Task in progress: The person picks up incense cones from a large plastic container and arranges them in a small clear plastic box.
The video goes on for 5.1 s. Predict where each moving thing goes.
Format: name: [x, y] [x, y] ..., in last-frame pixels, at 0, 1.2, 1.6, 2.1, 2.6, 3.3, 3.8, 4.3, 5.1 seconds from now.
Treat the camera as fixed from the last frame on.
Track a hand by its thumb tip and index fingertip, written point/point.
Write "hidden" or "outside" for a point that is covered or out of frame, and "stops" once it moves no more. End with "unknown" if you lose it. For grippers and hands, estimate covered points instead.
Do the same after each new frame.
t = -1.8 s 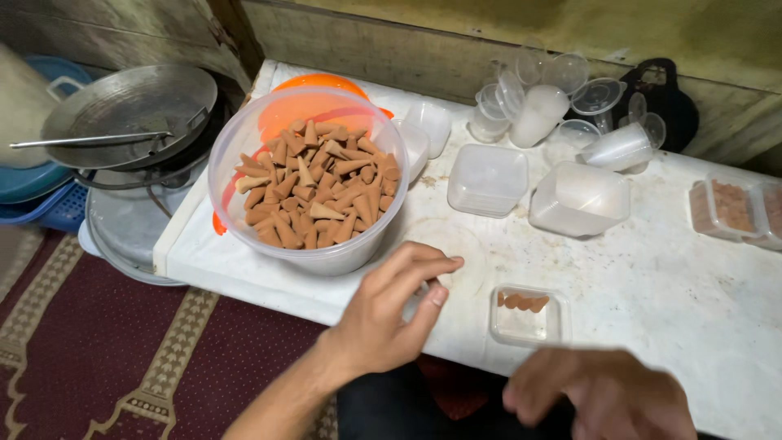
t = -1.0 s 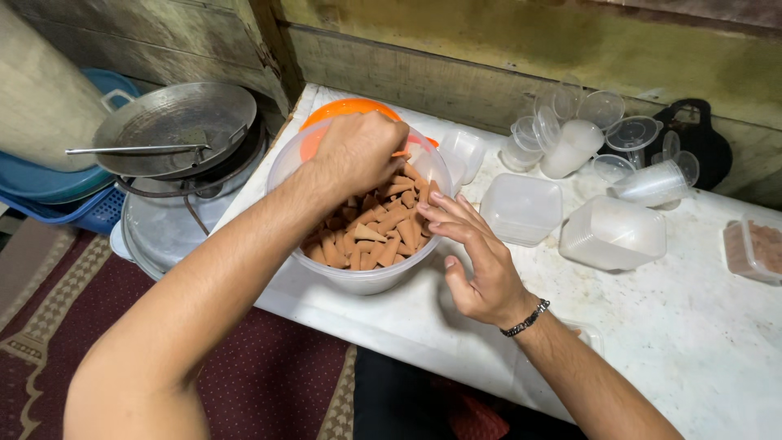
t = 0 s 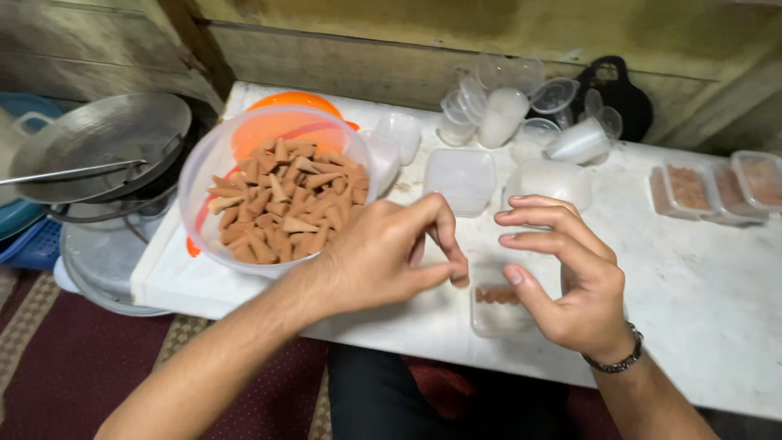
brown incense cone: [459, 280] [483, 296] [480, 296] [482, 305] stops
left hand: [450, 272]/[444, 240] [484, 341]/[489, 254] [481, 334]/[488, 255] [480, 335]/[488, 257] [451, 323]/[453, 264] [312, 161]/[320, 154] [315, 154]/[308, 150] [299, 131]/[280, 140] [530, 294]/[515, 293]
right hand: [504, 265]/[501, 244] [499, 312]/[501, 311] [485, 307]/[490, 308] [493, 303]/[493, 300] [484, 271]/[476, 261] [374, 153]/[356, 144] [374, 157]/[354, 150] [399, 170]/[388, 166] [535, 306]/[541, 294]

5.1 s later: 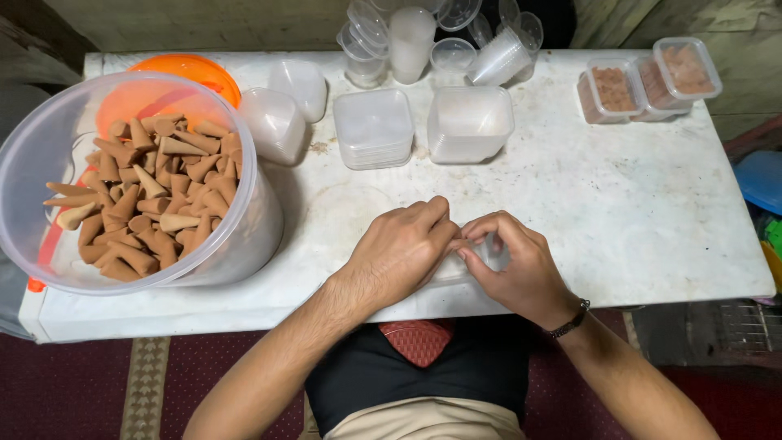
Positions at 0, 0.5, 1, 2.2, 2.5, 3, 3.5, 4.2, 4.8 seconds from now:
brown incense cone: [458, 243] [446, 252] [436, 258] stops
left hand: [456, 238]/[442, 240] [412, 228]/[420, 210] [416, 231]/[425, 228] [416, 230]/[426, 227] [417, 231]/[426, 227] [380, 244]/[385, 224] [103, 131]/[114, 113] [238, 143]/[227, 128] [219, 147]/[203, 141]
right hand: [465, 248]/[469, 235] [456, 260]/[447, 254] [441, 263]/[438, 257] [438, 261]/[435, 256] [440, 262]/[436, 256] [415, 244]/[411, 239] [266, 174]/[196, 184] [276, 163]/[223, 174] [275, 165]/[218, 182]

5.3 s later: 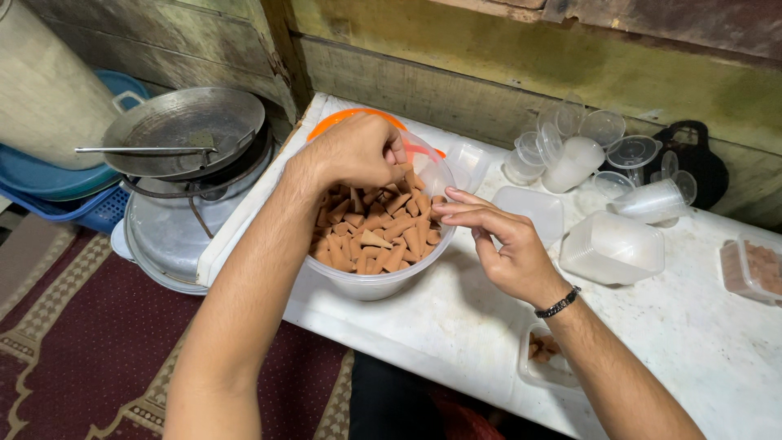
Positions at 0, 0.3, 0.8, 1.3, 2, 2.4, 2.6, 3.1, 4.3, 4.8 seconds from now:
brown incense cone: [407, 175] [433, 173] [585, 326] [593, 344] [570, 365] [561, 357] [560, 360] [562, 360] hidden hidden
left hand: [399, 175]/[395, 172] [423, 190]/[426, 177] [567, 333]/[577, 315] [574, 353]/[582, 334] [550, 345]/[563, 313] [549, 347]/[564, 317] [549, 348]/[564, 318] [549, 347]/[563, 320] [476, 299]/[481, 257] [333, 176]/[347, 157]
right hand: [473, 230]/[439, 223] [489, 236]/[480, 210] [608, 345]/[597, 322] [598, 355]/[606, 343] [578, 373]/[575, 365] [565, 365]/[563, 362] [564, 366]/[560, 360] [588, 371]/[572, 360] [567, 290]/[541, 285] [416, 214]/[399, 189]

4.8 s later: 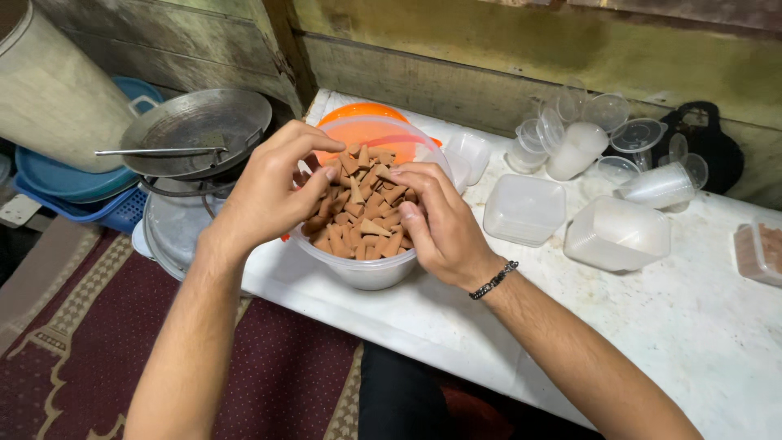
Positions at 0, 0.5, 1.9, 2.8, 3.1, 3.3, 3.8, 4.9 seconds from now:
left hand: [328, 167]/[341, 148] [331, 181]/[339, 169] [379, 213]/[375, 210] [351, 239]/[349, 233] [347, 249]/[350, 245] [354, 250]/[352, 255] [356, 241]/[355, 241] [364, 261]/[366, 257]

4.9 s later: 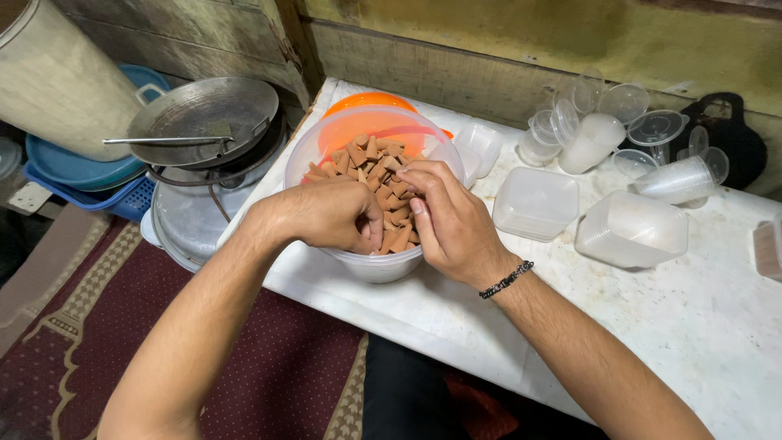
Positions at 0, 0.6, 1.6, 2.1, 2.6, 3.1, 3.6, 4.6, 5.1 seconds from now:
brown incense cone: hidden hidden [601, 336] [603, 345] [588, 351] stops
left hand: [370, 253]/[373, 249] [371, 254]/[366, 248] [597, 341]/[588, 322] [568, 313]/[576, 291] [565, 319]/[570, 301] stops
right hand: [418, 197]/[398, 174] [417, 196]/[397, 173] [619, 346]/[619, 339] [615, 358]/[616, 350] [599, 362]/[596, 358] stops

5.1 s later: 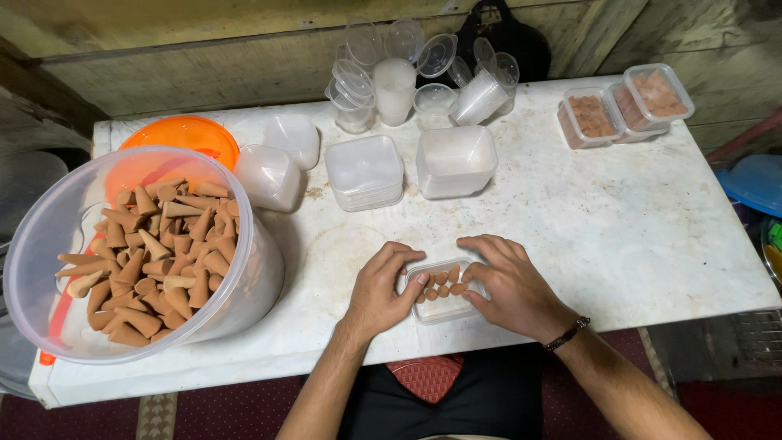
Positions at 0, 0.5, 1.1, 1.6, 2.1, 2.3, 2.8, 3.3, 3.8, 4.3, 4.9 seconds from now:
left hand: [426, 273]/[424, 256] [425, 273]/[423, 256] [381, 267]/[384, 285] [91, 312]/[104, 290] [62, 241]/[64, 221] [130, 265]/[139, 254] [178, 297]/[179, 281] [117, 252]/[133, 231] [57, 241]/[62, 207] [92, 260]/[87, 248] [119, 262]/[114, 243]
right hand: [469, 293]/[465, 285] [471, 294]/[466, 285] [433, 289]/[443, 286] [240, 252]/[223, 244] [150, 188]/[116, 167] [157, 192]/[119, 169] [167, 198]/[124, 175] [170, 199]/[126, 177] [172, 199]/[129, 177] stops

